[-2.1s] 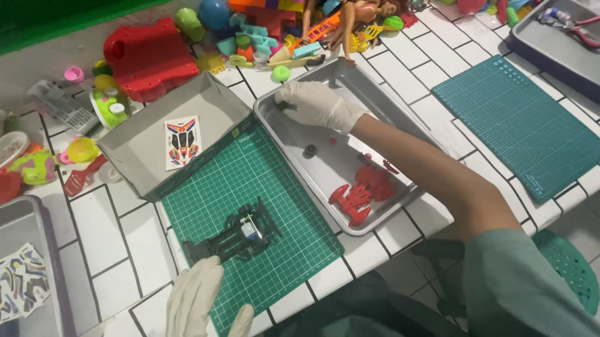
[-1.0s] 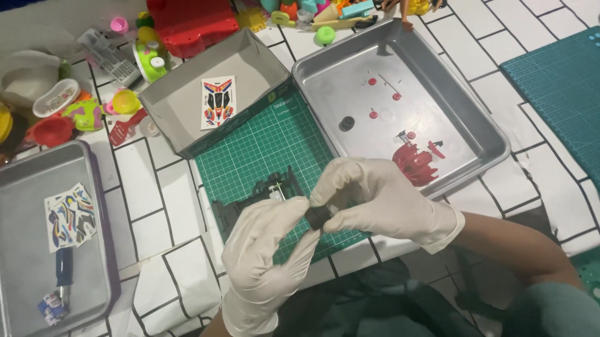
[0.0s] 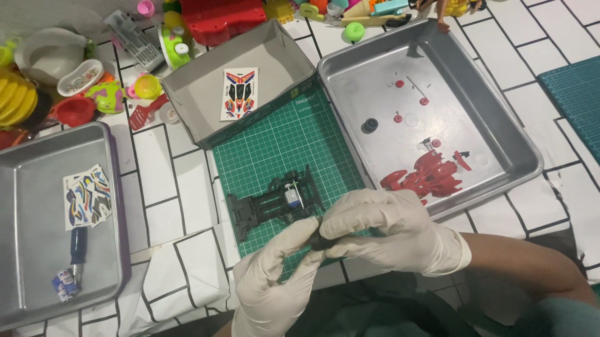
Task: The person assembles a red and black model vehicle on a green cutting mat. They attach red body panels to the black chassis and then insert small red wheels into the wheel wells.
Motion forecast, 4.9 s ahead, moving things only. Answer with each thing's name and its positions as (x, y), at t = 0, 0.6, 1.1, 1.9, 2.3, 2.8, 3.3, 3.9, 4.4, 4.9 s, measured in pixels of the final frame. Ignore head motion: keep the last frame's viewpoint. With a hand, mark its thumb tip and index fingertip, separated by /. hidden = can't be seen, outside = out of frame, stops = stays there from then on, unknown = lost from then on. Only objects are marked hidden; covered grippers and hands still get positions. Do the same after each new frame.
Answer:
black wheel: (320, 240) (318, 247) (284, 263) (248, 283) (274, 305) (295, 289) (265, 255) (245, 257) (263, 252) (261, 262)
thin metal axle: (416, 88) (416, 88) (416, 88) (416, 88) (416, 88) (416, 88) (416, 88) (360, 160) (280, 261) (273, 268)
left hand: (322, 248)/(301, 224) (318, 251)/(304, 235) (301, 271)/(285, 251) (261, 288)/(250, 285) (280, 315)/(266, 289) (303, 295)/(288, 281) (263, 261)/(256, 239) (249, 266)/(228, 236) (266, 260)/(268, 247) (264, 274)/(267, 261)
right hand: (328, 257)/(327, 234) (324, 255)/(320, 238) (298, 281)/(295, 260) (308, 252)/(309, 253) (280, 312)/(274, 287) (301, 294)/(299, 260) (449, 97)/(452, 100) (417, 80)/(414, 94) (305, 260)/(292, 248) (301, 256)/(278, 256)

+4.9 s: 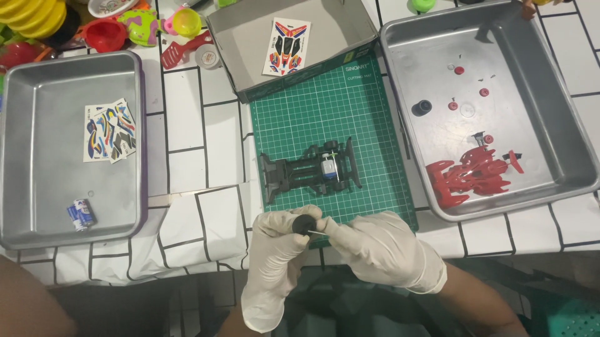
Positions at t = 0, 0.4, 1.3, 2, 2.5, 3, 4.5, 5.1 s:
black model car chassis: (309, 171) (309, 171) (309, 171) (308, 173) (311, 210) (305, 217) (325, 177) (318, 202)
black wheel: (304, 225) (309, 258) (293, 232) (379, 175) (344, 193) (334, 203) (338, 197) hidden
black wheel: (422, 108) (422, 108) (422, 108) (422, 108) (422, 108) (422, 108) (422, 108) (437, 101)
thin metal axle: (319, 233) (329, 260) (312, 245) (317, 223) (322, 205) hidden hidden hidden
left hand: (308, 238)/(309, 225) (327, 258)/(304, 265) (303, 238)/(288, 223) (291, 183)/(264, 165) (310, 222)/(291, 213) (312, 215)/(291, 205) (331, 200)/(327, 163) (335, 251)/(321, 179)
right hand: (343, 226)/(325, 222) (345, 262)/(339, 242) (340, 259)/(327, 211) (370, 180)/(380, 161) (344, 206)/(352, 193) (340, 217)/(339, 200) (453, 106)/(431, 97) (430, 110)/(429, 87)

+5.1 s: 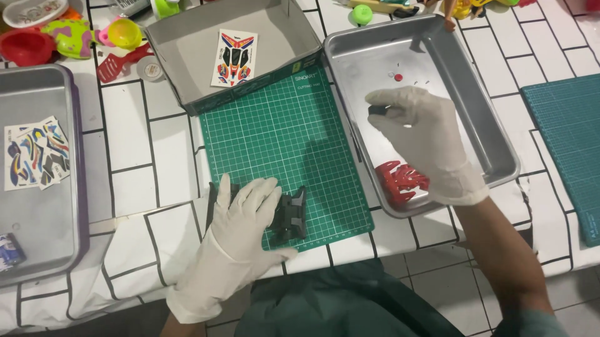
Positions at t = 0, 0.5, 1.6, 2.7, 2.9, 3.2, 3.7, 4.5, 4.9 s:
black model car chassis: (277, 213) (295, 227) (292, 233) (280, 217) (255, 173) (287, 183) (318, 181) (281, 188) (273, 188)
red car body shell: (405, 180) (405, 180) (405, 180) (405, 180) (405, 180) (424, 173) (423, 160) (296, 178) (295, 181)
black wheel: (378, 110) (298, 194) (296, 203) hidden hidden hidden (301, 152) hidden hidden
left hand: (297, 260)/(278, 190) (314, 252)/(288, 204) (308, 244)/(282, 210) (283, 234)/(265, 185) (278, 198)/(216, 158) (316, 226)/(264, 177) (290, 203)/(284, 161) (272, 225)/(223, 147) (271, 225)/(237, 152)
right hand: (372, 118)/(369, 97) (304, 197)/(294, 187) (302, 212)/(296, 194) (297, 224)/(283, 174) (367, 183)/(367, 133) (454, 189)/(431, 144) (469, 162)/(454, 143) (337, 162)/(317, 163) (327, 174)/(315, 172)

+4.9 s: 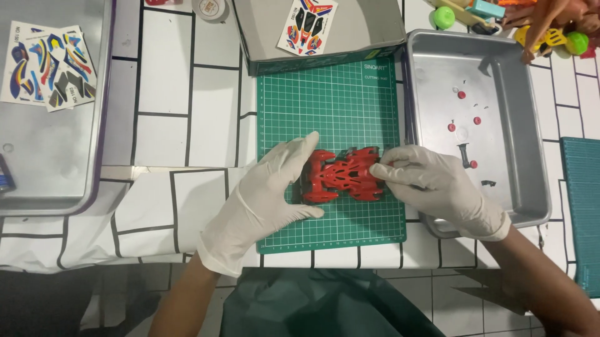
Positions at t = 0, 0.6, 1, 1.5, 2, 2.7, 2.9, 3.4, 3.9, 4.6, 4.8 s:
black model car chassis: (339, 181) (343, 179) (402, 202) (378, 177) (363, 159) (335, 172) (348, 177) (355, 186) (358, 197) (335, 197) (333, 195)
red car body shell: (343, 175) (336, 176) (373, 215) (338, 189) (332, 169) (361, 69) stops
black wheel: hidden hidden hidden hidden hidden (350, 207) (366, 214) hidden hidden hidden hidden
small black and silver bar clip: (464, 155) (464, 155) (464, 155) (464, 155) (464, 155) (456, 155) (438, 145) hidden hidden hidden hidden
left hand: (323, 219)/(314, 133) (322, 210)/(310, 163) (377, 259)/(373, 163) (379, 209)/(373, 162) (372, 164)/(360, 130) (333, 147)/(342, 141) (346, 168)/(362, 155) (332, 207)/(349, 191) (352, 215)/(359, 172) (329, 223)/(323, 175) (321, 225)/(327, 192)
right hand: (385, 178)/(373, 173) (364, 174)/(379, 149) (402, 235)/(433, 183) (502, 176)/(500, 152) (409, 174)/(419, 121) (473, 159)/(459, 156) (461, 156)/(450, 145) (366, 205)/(356, 196) (367, 208)/(374, 218) (355, 218)/(358, 204) (355, 219)/(360, 207)

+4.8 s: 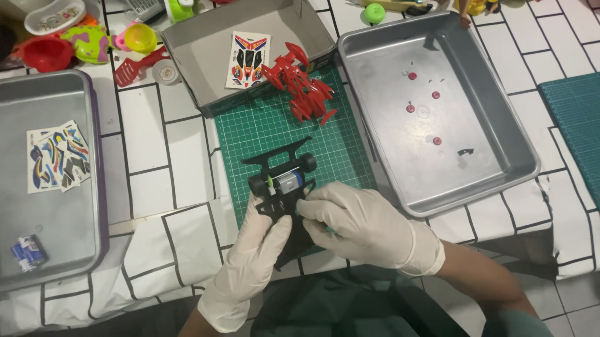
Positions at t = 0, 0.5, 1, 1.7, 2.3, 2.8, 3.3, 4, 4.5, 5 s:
black model car chassis: (288, 202) (289, 212) (265, 208) (273, 209) (280, 204) (276, 201) (282, 243) (290, 206) (282, 208) (299, 252)
red car body shell: (300, 83) (300, 83) (300, 83) (300, 83) (300, 83) (311, 77) (308, 201) (305, 226) (297, 219) (313, 266)
black wheel: hidden hidden hidden (310, 233) (301, 235) (295, 237) (305, 259) hidden hidden hidden
left hand: (288, 231)/(276, 200) (284, 229)/(282, 225) (295, 214)/(286, 197) (265, 216)/(287, 191) (270, 200)/(278, 173) (268, 218)/(275, 182) (253, 193)/(306, 194) (296, 233)/(299, 188) (301, 243)/(278, 194) (338, 267)/(337, 198)
right hand: (310, 219)/(304, 207) (305, 226)/(307, 211) (313, 137)/(314, 133) (318, 119)/(314, 105) (295, 198)/(277, 194) (327, 120)/(314, 52) (349, 197)/(290, 171) (328, 243)/(278, 208) (312, 211)/(297, 173) (327, 273)/(302, 230)

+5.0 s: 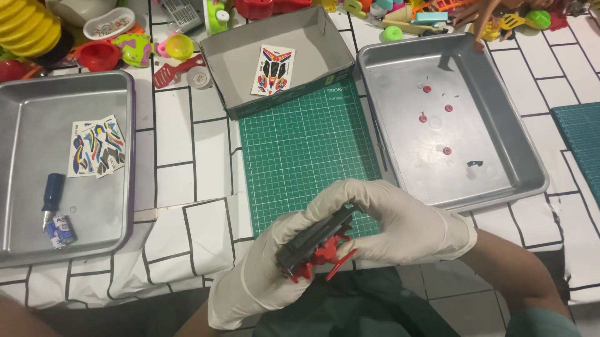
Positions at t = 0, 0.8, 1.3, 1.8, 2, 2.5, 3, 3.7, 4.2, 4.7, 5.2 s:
black model car chassis: (312, 238) (306, 226) (299, 215) (231, 194) (259, 191) (318, 195) (328, 203) (319, 198) (315, 231) (315, 236) (317, 240)
red car body shell: (323, 255) (323, 242) (319, 223) (244, 206) (274, 202) (333, 214) (320, 238) (320, 221) (314, 260) (329, 254) (335, 262)
small curved black latch: (474, 163) (474, 163) (474, 163) (480, 159) (455, 170) (360, 211) hidden hidden hidden hidden hidden
left hand: (347, 256)/(350, 192) (315, 227)/(299, 197) (301, 214)/(307, 208) (196, 215)/(226, 189) (251, 202)/(252, 180) (330, 207)/(316, 205) (331, 215)/(311, 190) (319, 222)/(306, 188) (320, 255)/(310, 213) (318, 248)/(330, 224) (343, 250)/(307, 204)
right hand: (337, 257)/(317, 219) (326, 228)/(331, 215) (320, 218)/(336, 202) (479, 163)/(470, 157) (481, 162)/(468, 164) (367, 219)/(374, 202) (342, 217)/(341, 207) (333, 207)/(336, 199) (338, 239)/(320, 213) (340, 241)/(325, 221) (357, 220)/(323, 219)

